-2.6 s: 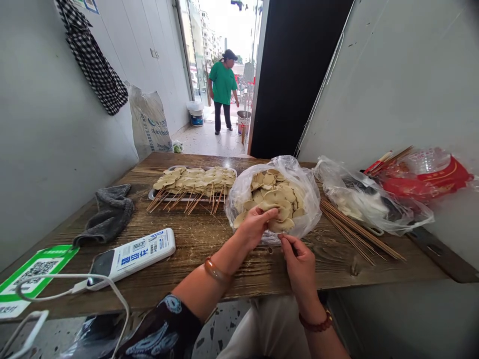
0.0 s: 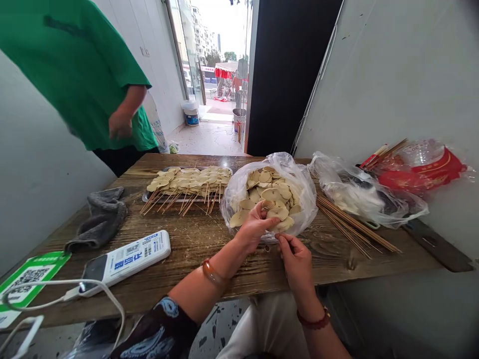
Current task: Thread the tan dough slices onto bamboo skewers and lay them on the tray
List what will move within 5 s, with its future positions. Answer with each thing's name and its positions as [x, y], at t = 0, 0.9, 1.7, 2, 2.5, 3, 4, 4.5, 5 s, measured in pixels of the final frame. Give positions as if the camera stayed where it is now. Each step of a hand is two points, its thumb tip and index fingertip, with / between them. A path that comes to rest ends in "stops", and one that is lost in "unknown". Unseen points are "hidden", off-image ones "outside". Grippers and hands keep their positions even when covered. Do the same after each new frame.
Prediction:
bamboo skewer loaded with dough slices: [278, 216] [279, 217] [277, 217] [279, 215] [279, 212] [279, 205] [281, 201] [252, 187] [216, 181]
tan dough slice: [269, 206] [271, 206] [269, 202] [270, 201] [270, 201] [274, 185] [277, 182] [243, 166] [202, 161]
left hand: [285, 221]/[278, 205] [285, 221]/[280, 206] [285, 220]/[278, 204] [269, 203]/[269, 199] [271, 206]/[273, 207] [276, 214]/[273, 207] [276, 211]/[273, 215] [274, 216]/[272, 222] unknown
right hand: [281, 237]/[275, 238] [283, 238]/[277, 242] [279, 243]/[274, 244] [282, 242]/[276, 243] [285, 240]/[280, 238] [284, 233]/[280, 233] [287, 231]/[282, 232] [260, 213]/[258, 214] [229, 205]/[230, 206]

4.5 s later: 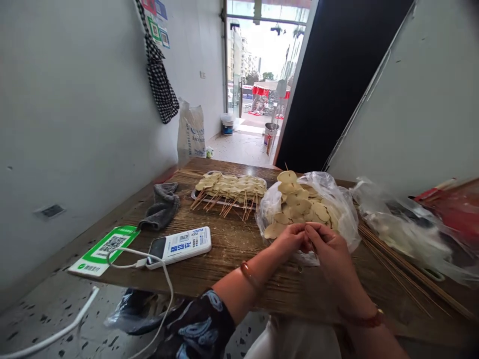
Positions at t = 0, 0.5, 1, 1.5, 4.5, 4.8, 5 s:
bamboo skewer loaded with dough slices: [294, 200] [261, 189] [283, 208] [288, 214] [225, 187] [227, 184] hidden
tan dough slice: [287, 178] [255, 170] [277, 189] [283, 193] hidden hidden hidden
right hand: [304, 227]/[298, 228] [276, 214]/[273, 214] [294, 231]/[293, 233] [295, 236]/[291, 239] [234, 192]/[234, 194] [260, 192]/[262, 200] [310, 207]/[308, 212]

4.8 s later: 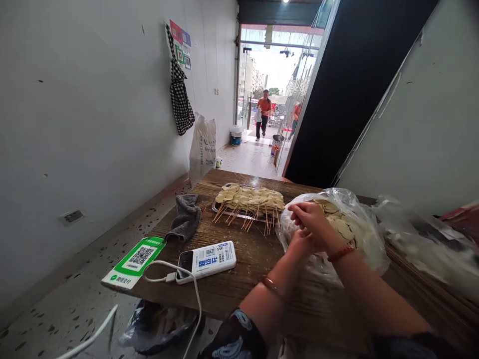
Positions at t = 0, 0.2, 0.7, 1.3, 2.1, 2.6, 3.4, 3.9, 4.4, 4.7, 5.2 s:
bamboo skewer: hidden hidden hidden hidden [459, 290] [385, 295] [357, 279] [363, 279] [362, 281] [361, 278] [368, 278]
right hand: [288, 207]/[289, 214] [343, 225]/[338, 229] [454, 289]/[437, 286] [419, 285]/[415, 286] outside/[477, 305] [401, 310]/[384, 306] [361, 282]/[350, 283] [368, 286]/[355, 283] [367, 285]/[354, 284] [366, 286]/[354, 282] [373, 284]/[359, 281]

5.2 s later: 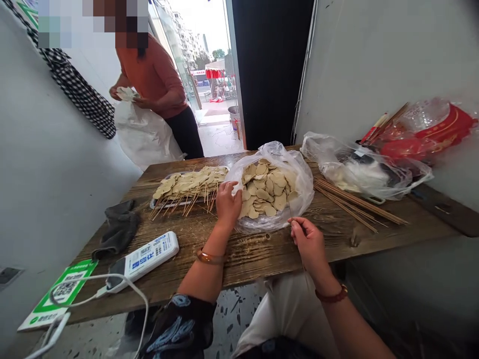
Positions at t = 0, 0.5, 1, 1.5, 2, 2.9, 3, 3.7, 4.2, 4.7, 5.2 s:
bamboo skewer: [291, 218] [290, 226] [290, 223] [285, 219] [284, 217] [294, 214] [294, 215] [293, 214] [292, 215] [288, 218] [276, 221]
tan dough slice: hidden hidden [249, 203] [266, 196] [259, 198] hidden hidden [263, 189] [258, 195] [261, 192] [264, 198]
left hand: [240, 191]/[240, 185] [240, 220]/[243, 211] [245, 197]/[242, 198] [264, 193]/[262, 192] [262, 198]/[259, 194] [279, 202]/[275, 205] [281, 202]/[276, 205] [264, 192]/[263, 189] [255, 194]/[257, 196] [261, 190]/[257, 191] [265, 198]/[263, 196]
right hand: [292, 222]/[287, 223] [292, 224]/[286, 224] [291, 225]/[285, 224] [290, 227]/[282, 221] [289, 227]/[282, 221] [297, 222]/[289, 215] [297, 222]/[289, 216] [297, 222]/[289, 216] [295, 222]/[288, 217] [292, 226]/[284, 218] [284, 232]/[275, 225]

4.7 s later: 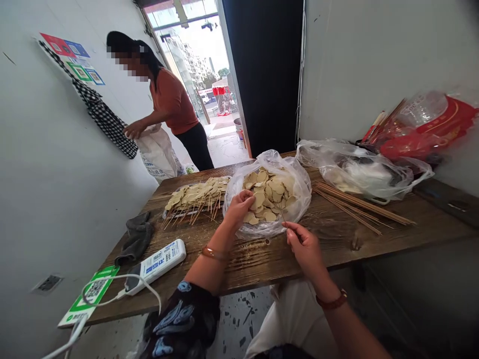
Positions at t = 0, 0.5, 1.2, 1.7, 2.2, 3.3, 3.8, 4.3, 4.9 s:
bamboo skewer: [284, 222] [273, 226] stops
tan dough slice: [258, 198] [261, 204] [259, 205] [260, 206] [261, 206] [265, 208] stops
left hand: [258, 197]/[254, 198] [261, 205]/[260, 203] [258, 206]/[257, 202] [258, 206]/[258, 203] [259, 207]/[258, 204] [264, 210]/[262, 209] [261, 207]/[261, 207] stops
right hand: [288, 230]/[282, 223] [280, 236]/[273, 230] stops

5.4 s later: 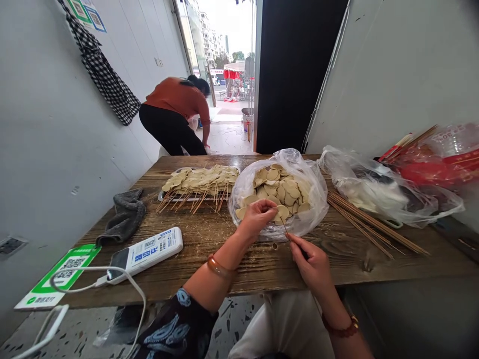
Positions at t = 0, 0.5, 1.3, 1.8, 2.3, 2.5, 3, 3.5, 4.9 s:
tan dough slice: [281, 212] [284, 213] [285, 217] [294, 225] [291, 225] [290, 225] [287, 228] [280, 232] [282, 229]
tan dough slice: hidden hidden hidden hidden hidden hidden [261, 199] [267, 199] [273, 202]
left hand: [281, 210]/[278, 210] [281, 214]/[278, 214] [289, 214]/[280, 225] [294, 222]/[286, 232] [249, 198]/[247, 195] [249, 201]/[247, 199] [260, 196]/[255, 196] [267, 200]/[262, 197] [275, 205]/[270, 204]
right hand: [292, 244]/[285, 236] [293, 242]/[286, 242] [292, 242]/[287, 242] [296, 241]/[290, 239] [297, 241]/[290, 238] [296, 241]/[290, 239] [295, 243]/[287, 242] [289, 247]/[283, 246] [290, 243]/[283, 243]

